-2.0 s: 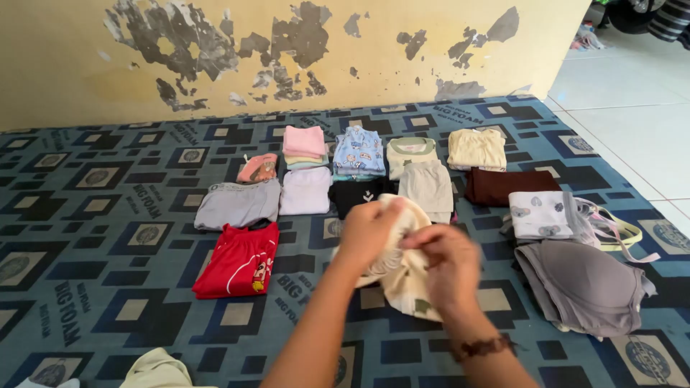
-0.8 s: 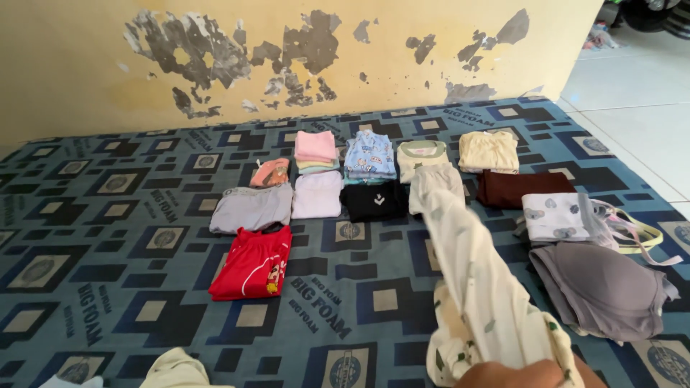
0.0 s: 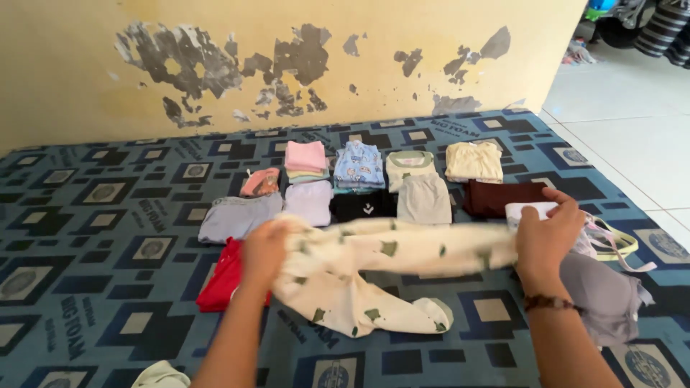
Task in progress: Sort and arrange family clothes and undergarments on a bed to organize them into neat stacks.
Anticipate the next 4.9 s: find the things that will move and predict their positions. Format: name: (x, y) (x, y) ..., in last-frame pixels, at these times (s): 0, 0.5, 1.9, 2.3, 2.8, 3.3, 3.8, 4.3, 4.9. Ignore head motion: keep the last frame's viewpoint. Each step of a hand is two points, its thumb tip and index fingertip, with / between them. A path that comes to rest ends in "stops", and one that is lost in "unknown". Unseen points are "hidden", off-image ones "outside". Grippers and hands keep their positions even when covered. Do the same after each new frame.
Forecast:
cream baby pants with green print: (367, 264) (424, 276) (428, 283) (426, 223) (423, 181) (392, 296) (387, 297) (365, 299) (406, 287)
left hand: (285, 225)/(288, 227) (383, 249)/(379, 221) (406, 226)/(397, 220) (432, 140)/(427, 110) (406, 101)/(412, 54) (313, 304)/(325, 282) (342, 316)/(338, 312) (308, 312)/(283, 322) (390, 274)/(363, 268)
right hand: (519, 207)/(532, 193) (430, 211)/(425, 221) (429, 201)/(427, 194) (445, 161)/(430, 128) (434, 224)/(443, 223) (425, 305)/(422, 280) (475, 272)/(487, 256) (402, 282)/(412, 261) (361, 354)/(379, 291)

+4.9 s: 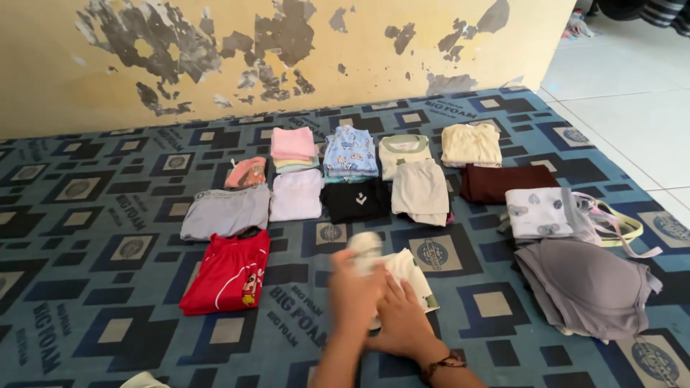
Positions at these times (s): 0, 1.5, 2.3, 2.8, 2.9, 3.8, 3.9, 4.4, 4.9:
cream baby pants with green print: (397, 275) (389, 279) (393, 226) (401, 130) (402, 142) stops
left hand: (380, 261)/(352, 255) (396, 294)/(381, 267) (369, 216)/(380, 212) (385, 137)/(383, 140) (389, 151)/(386, 151) (371, 234)/(356, 217) (356, 255)/(341, 238) (223, 325)/(190, 311) (110, 379)/outside
right hand: (352, 342)/(370, 278) (448, 242)/(446, 242) (402, 227)/(399, 234) (408, 112)/(411, 117) (409, 125)/(411, 128) (373, 243)/(375, 234) (361, 252)/(365, 243) (336, 290)/(342, 269) outside/(177, 350)

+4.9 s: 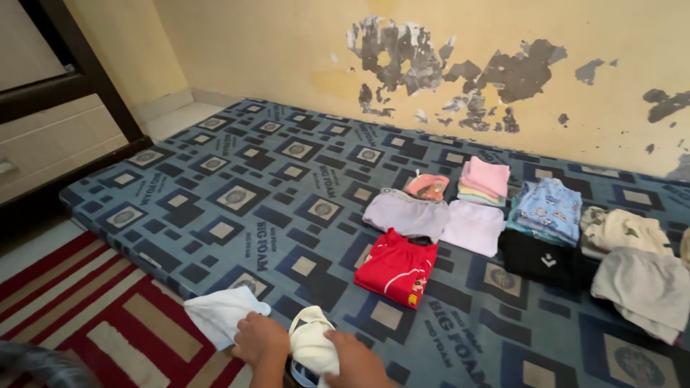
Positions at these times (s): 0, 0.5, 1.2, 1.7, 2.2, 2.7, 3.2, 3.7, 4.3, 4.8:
pale yellow bib with ties: (313, 339) (413, 322) (581, 375) outside outside outside outside outside outside outside
white bib with blue trim: (224, 315) (365, 308) (517, 338) (521, 338) (529, 351) stops
left hand: (273, 320)/(253, 317) (398, 303)/(391, 309) (567, 360)/(552, 355) (535, 350)/(519, 341) (607, 376)/(579, 375) (689, 357)/(682, 297) outside/(652, 370) (643, 343)/(628, 323) (608, 351)/(595, 342) outside
right hand: (321, 384)/(328, 329) (411, 324)/(410, 313) (584, 375)/(591, 365) outside/(606, 382) (635, 387)/(625, 365) (689, 347)/(666, 314) outside outside outside outside

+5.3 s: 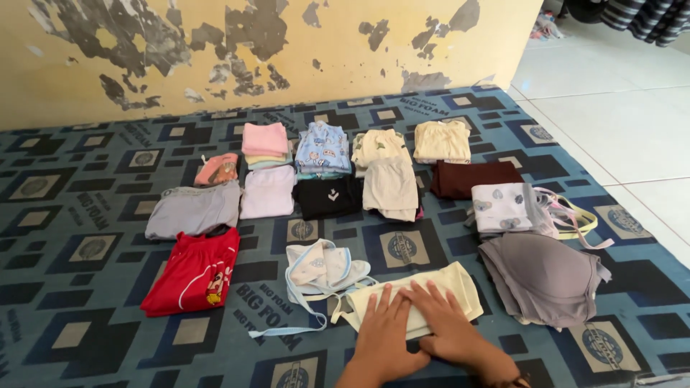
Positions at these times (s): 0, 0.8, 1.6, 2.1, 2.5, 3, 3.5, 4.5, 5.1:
pale yellow bib with ties: (415, 302) (405, 260) (426, 235) (566, 123) (500, 198) (492, 197) stops
white bib with blue trim: (323, 267) (323, 267) (323, 267) (323, 267) (323, 267) (330, 261) (323, 261) (321, 161) (341, 277)
left hand: (424, 353)/(406, 294) (435, 262)/(412, 243) (450, 272)/(449, 249) (428, 307)/(406, 276) (427, 309)/(405, 280) (326, 248)/(315, 229) (285, 240)/(290, 250) (289, 136)/(285, 129) (296, 287)/(297, 282)
right hand: (426, 340)/(405, 288) (434, 264)/(410, 257) (439, 234)/(429, 238) (555, 141)/(582, 114) (460, 234)/(482, 191) (400, 224)/(407, 214) (363, 236)/(359, 239) (407, 129)/(405, 131) (363, 243)/(360, 243)

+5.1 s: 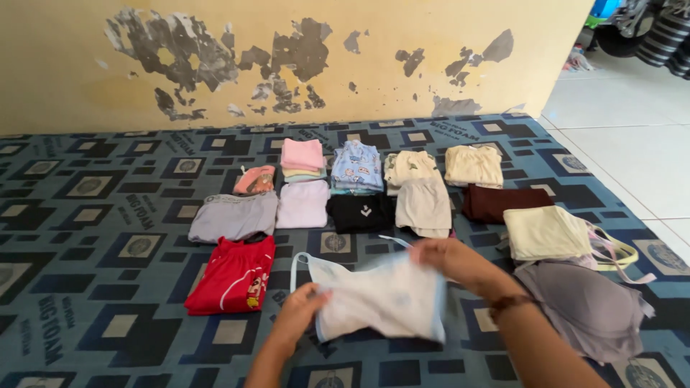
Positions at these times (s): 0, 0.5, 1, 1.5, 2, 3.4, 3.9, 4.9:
white bib with blue trim: (379, 300) (374, 303) (377, 300) (374, 297) (372, 305) (586, 190) (564, 234) (560, 245)
left hand: (336, 307)/(336, 301) (336, 314)/(321, 292) (323, 337)/(327, 326) (372, 313)/(369, 276) (371, 324)/(354, 291) (428, 299)/(406, 277) (417, 309)/(401, 286) (410, 276)/(408, 262)
right hand: (410, 268)/(404, 267) (424, 304)/(419, 281) (447, 330)/(441, 321) (385, 284)/(381, 263) (386, 333)/(377, 293) (591, 206)/(608, 166) (509, 252)/(535, 206) (461, 210)/(483, 174)

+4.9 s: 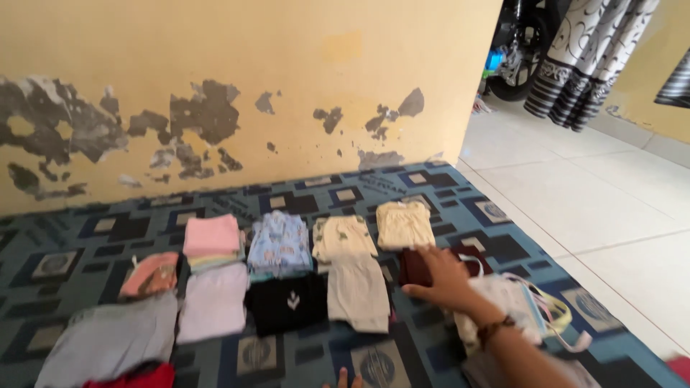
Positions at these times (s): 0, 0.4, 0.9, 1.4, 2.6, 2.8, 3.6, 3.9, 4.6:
folded cream-yellow clothes stack: (404, 225) (404, 225) (400, 228) (394, 200) (338, 232) stops
folded blue cartoon-print clothes stack: (279, 244) (279, 244) (279, 244) (279, 244) (279, 244) (273, 248) (269, 189) (333, 205) (337, 222)
left hand: (362, 365)/(357, 350) (370, 301)/(351, 266) (381, 234)/(367, 213) (373, 215)/(359, 206) (294, 223)/(281, 221) (264, 242)/(245, 246) (260, 184)/(258, 206) (319, 196)/(312, 222) (317, 221)/(309, 233)
right hand: (406, 294)/(422, 246) (394, 241)/(410, 220) (407, 228)/(436, 224) (395, 203)/(402, 202) (339, 210)/(359, 185) (287, 219)/(300, 218) (281, 177)/(285, 186) (345, 191)/(348, 204) (355, 211)/(360, 222)

